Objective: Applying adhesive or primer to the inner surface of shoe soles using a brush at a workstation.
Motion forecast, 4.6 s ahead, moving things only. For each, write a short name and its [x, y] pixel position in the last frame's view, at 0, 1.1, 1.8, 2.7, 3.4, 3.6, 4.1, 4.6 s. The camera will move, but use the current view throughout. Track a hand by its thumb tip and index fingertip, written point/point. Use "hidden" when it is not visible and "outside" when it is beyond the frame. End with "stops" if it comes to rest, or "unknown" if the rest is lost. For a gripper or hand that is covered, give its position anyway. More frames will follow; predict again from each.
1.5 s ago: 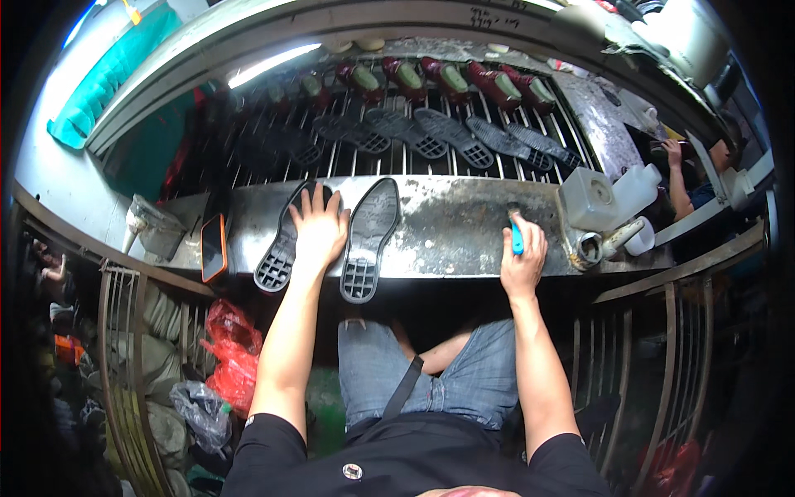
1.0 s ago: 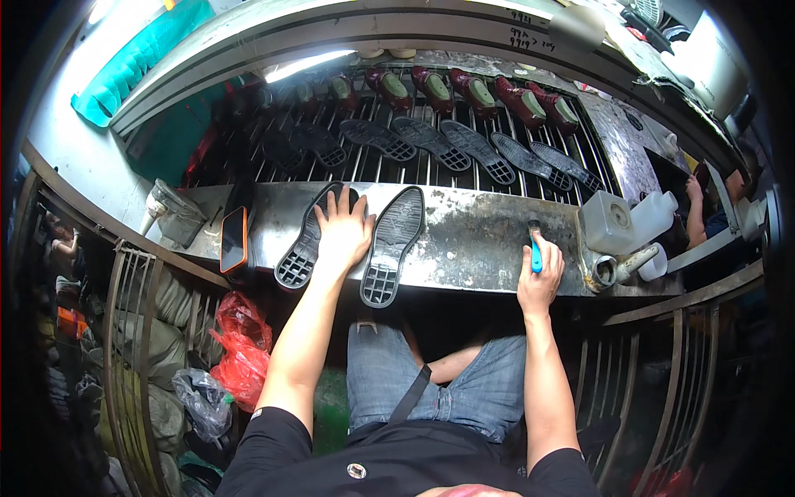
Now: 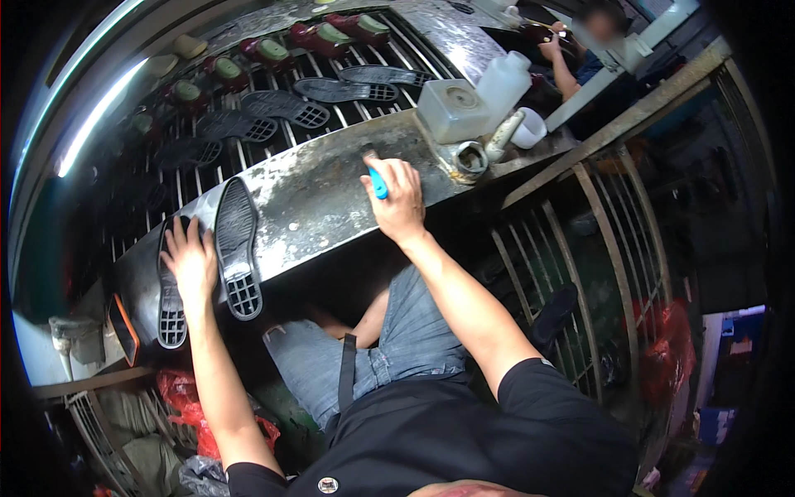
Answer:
blue-handled brush: [376, 179] [383, 175] [382, 175] [379, 180] [502, 178] [498, 182] [427, 217] [466, 228]
black shoe sole: [171, 286] [171, 286] [171, 286] [167, 270] [364, 274] [370, 272] [368, 274] [379, 275]
left hand: [206, 234]/[191, 220] [217, 232]/[198, 217] [214, 231]/[196, 215] [172, 304]/[157, 285] [325, 296]/[372, 286] [326, 296]/[370, 284] [322, 306]/[353, 286] [324, 305]/[356, 280]
right hand: [363, 181]/[370, 161] [372, 175]/[373, 158] [371, 176]/[373, 158] [366, 181]/[374, 164] [493, 177]/[495, 170] [486, 178]/[489, 172] [411, 219]/[410, 211] [453, 224]/[456, 224]

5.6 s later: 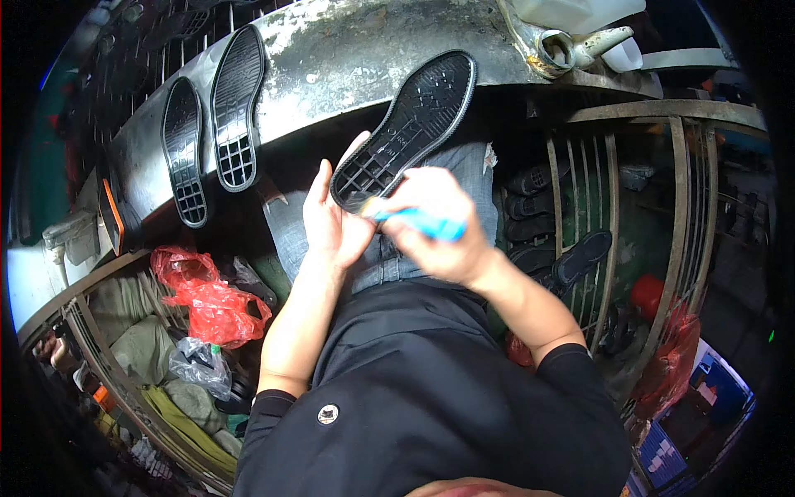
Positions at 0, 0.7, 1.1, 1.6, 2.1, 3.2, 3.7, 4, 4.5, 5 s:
blue-handled brush: [414, 219] [500, 66] [496, 76] [389, 235] [508, 92] [463, 32] [443, 40] [437, 39] [437, 34] [452, 29]
black shoe sole: [405, 132] [407, 140] [405, 135] [402, 132] [404, 142] [389, 38] outside outside stops
left hand: [320, 161]/[368, 135] [320, 158]/[373, 135] [319, 161]/[368, 136] [322, 163]/[370, 139] [321, 159]/[369, 135] [320, 63]/[349, 36] outside outside [266, 181]/[239, 135] [211, 187]/[183, 163]
right hand: [390, 229]/[388, 208] [486, 57]/[488, 56] [486, 69]/[487, 68] [370, 236]/[366, 214] [492, 86]/[499, 90] [446, 31]/[461, 14] [427, 40]/[444, 22] [421, 37]/[440, 18] [417, 34]/[432, 18] [436, 26]/[445, 11]

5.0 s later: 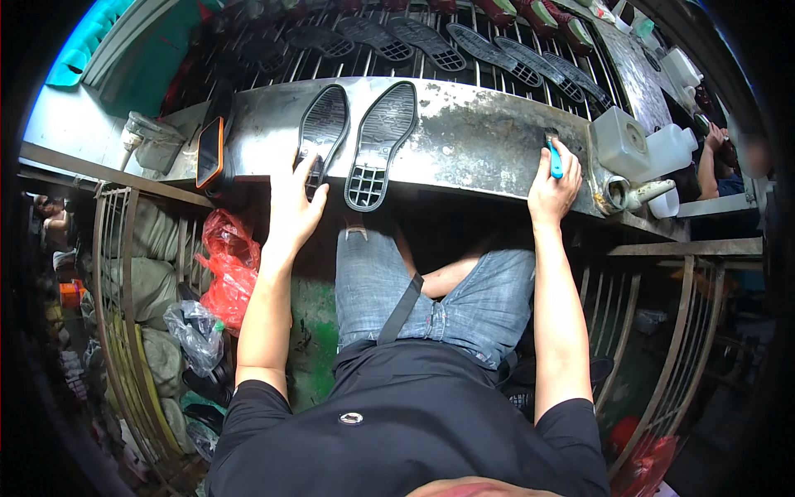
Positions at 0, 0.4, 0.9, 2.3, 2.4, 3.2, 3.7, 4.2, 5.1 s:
blue-handled brush: [554, 157] [565, 199] [632, 230] [630, 228] [624, 234] [534, 232] [553, 223] [586, 207] [522, 252]
black shoe sole: [319, 140] [326, 159] [474, 233] [475, 220] [480, 220] [485, 220] stops
left hand: [322, 186]/[312, 152] [292, 175]/[337, 158] [452, 221]/[487, 238] [404, 214]/[446, 221] [404, 215]/[449, 223] [420, 217]/[457, 214] [418, 213]/[457, 212] [415, 213]/[454, 210] [424, 221]/[462, 215]
right hand: [544, 150]/[554, 141] [556, 192]/[561, 185] [626, 223]/[629, 217] [626, 219]/[629, 218] [620, 222]/[617, 220] [522, 229]/[523, 233] [551, 216]/[552, 216] [583, 197]/[580, 200] [503, 251]/[507, 250]

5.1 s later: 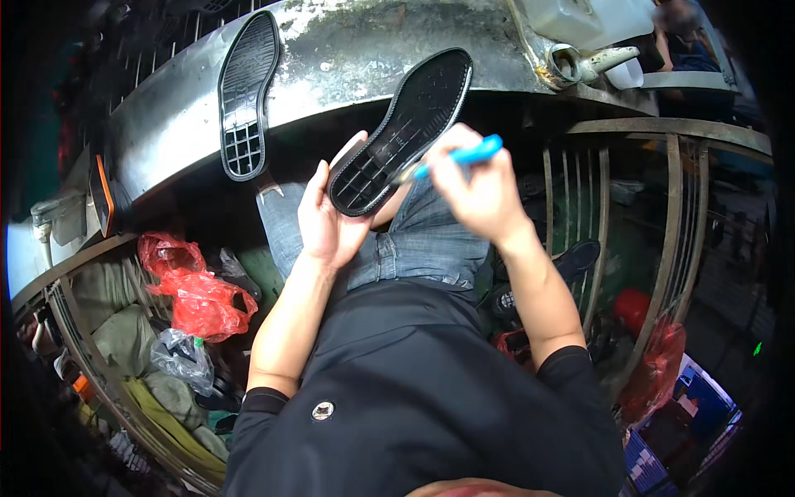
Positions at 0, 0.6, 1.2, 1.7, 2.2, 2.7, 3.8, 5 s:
blue-handled brush: [450, 159] [517, 67] [518, 71] [444, 45] [439, 48] [438, 45] [440, 35] [448, 40]
black shoe sole: [401, 133] [398, 136] [392, 129] outside outside outside stops
left hand: [321, 161]/[366, 136] [311, 159]/[356, 135] [303, 155]/[354, 134] outside outside outside unknown
right hand: [425, 166]/[430, 163] [499, 57]/[503, 59] [500, 58]/[505, 66] [427, 41]/[444, 22] [424, 47]/[441, 26] [425, 42]/[441, 25] [426, 35]/[439, 18] [432, 39]/[445, 19]

